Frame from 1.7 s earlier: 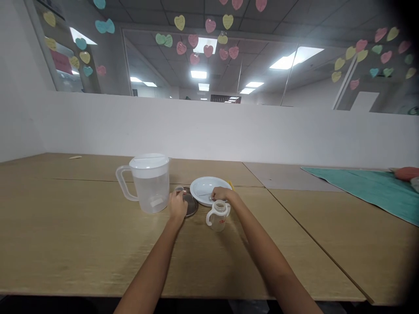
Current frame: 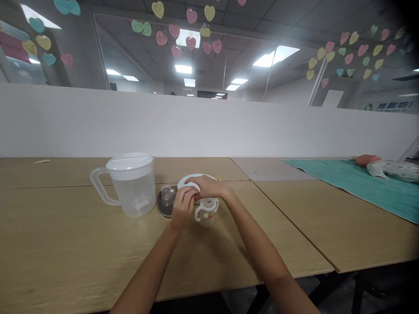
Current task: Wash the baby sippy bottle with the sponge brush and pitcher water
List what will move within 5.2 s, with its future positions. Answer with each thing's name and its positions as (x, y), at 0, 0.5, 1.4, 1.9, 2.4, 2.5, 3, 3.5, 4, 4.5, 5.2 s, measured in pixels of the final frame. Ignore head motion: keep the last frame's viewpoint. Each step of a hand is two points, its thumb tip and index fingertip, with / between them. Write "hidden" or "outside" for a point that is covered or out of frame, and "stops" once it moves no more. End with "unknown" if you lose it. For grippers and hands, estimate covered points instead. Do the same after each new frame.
white screw collar ring: (193, 188) (189, 183) hidden (212, 181) (211, 201) (212, 203) (207, 202) (204, 205) (205, 205) (205, 206) (201, 206)
clear silicone nipple: hidden hidden hidden (203, 181) hidden hidden hidden hidden (207, 193) stops
left hand: (191, 194)/(196, 192) (193, 187)/(187, 183) (194, 175)/(183, 177) (191, 191)/(191, 174) (201, 213)/(197, 190) (205, 215)/(200, 192) (205, 215)/(202, 195) (199, 210)/(201, 196) (205, 214)/(201, 196) stops
right hand: (195, 199)/(187, 185) (192, 190)/(188, 182) (193, 170)/(195, 167) (198, 188)/(205, 178) (207, 198)/(206, 193) (207, 198)/(206, 193) (210, 197)/(209, 190) (208, 197)/(208, 193) (213, 199)/(209, 194) (212, 197)/(204, 194) (207, 199)/(203, 195)

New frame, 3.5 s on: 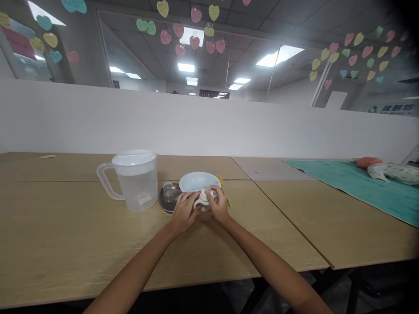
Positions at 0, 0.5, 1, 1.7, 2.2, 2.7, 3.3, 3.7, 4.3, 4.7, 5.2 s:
left hand: (199, 206)/(202, 193) (205, 210)/(202, 192) (205, 210)/(202, 194) (204, 210)/(201, 192) (204, 210)/(202, 194) (204, 210)/(201, 196) (205, 210)/(201, 197) (203, 211)/(201, 198) (205, 212)/(202, 197) stops
right hand: (209, 194)/(209, 190) (213, 195)/(209, 191) (212, 194)/(205, 190) (207, 196)/(203, 191) (214, 193)/(208, 183) (214, 190)/(210, 187) (212, 202)/(207, 194) (211, 197)/(212, 180) (206, 198)/(201, 189) (202, 198)/(208, 192) (206, 200)/(204, 183)

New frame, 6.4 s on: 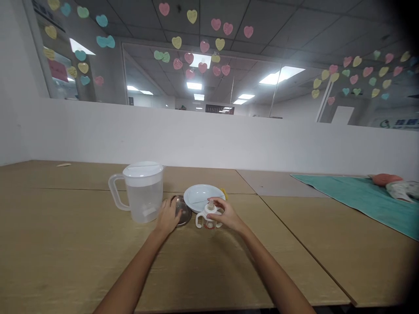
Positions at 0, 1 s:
clear dome bottle cap: (175, 203) (211, 206)
left hand: (180, 208)/(179, 198) (210, 213)/(210, 200)

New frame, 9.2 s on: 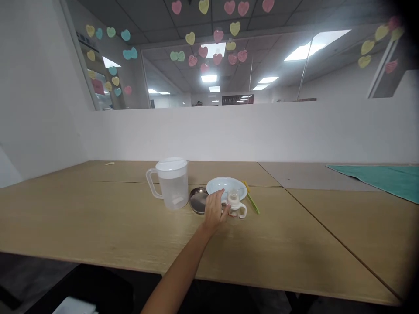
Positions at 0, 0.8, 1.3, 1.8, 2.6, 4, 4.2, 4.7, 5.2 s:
white screw collar ring: (234, 201) (231, 201) (230, 203) (231, 201) (231, 200) (231, 198) (231, 199) (246, 181) (245, 175)
clear dome bottle cap: (234, 195) (233, 193) (235, 195) (245, 185) hidden hidden hidden hidden hidden
clear silicone nipple: (234, 196) hidden hidden (232, 196) (232, 194) (231, 192) (231, 193) (250, 179) (245, 173)
left hand: (228, 206)/(224, 191) (234, 211)/(226, 191) (238, 212)/(229, 198) (237, 212)/(230, 196) stops

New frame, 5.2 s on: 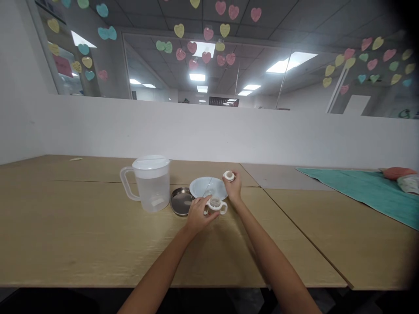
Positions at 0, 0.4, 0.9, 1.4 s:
white screw collar ring: (228, 176) (226, 185) (217, 182) (213, 182)
clear silicone nipple: (229, 174) (225, 178) (218, 182) hidden
left hand: (219, 213)/(213, 196) (219, 213)/(212, 195) (208, 195)/(205, 182) (215, 188)/(214, 178)
right hand: (224, 177)/(230, 172) (217, 183)/(223, 186) (215, 186)/(217, 179) (211, 186)/(215, 181)

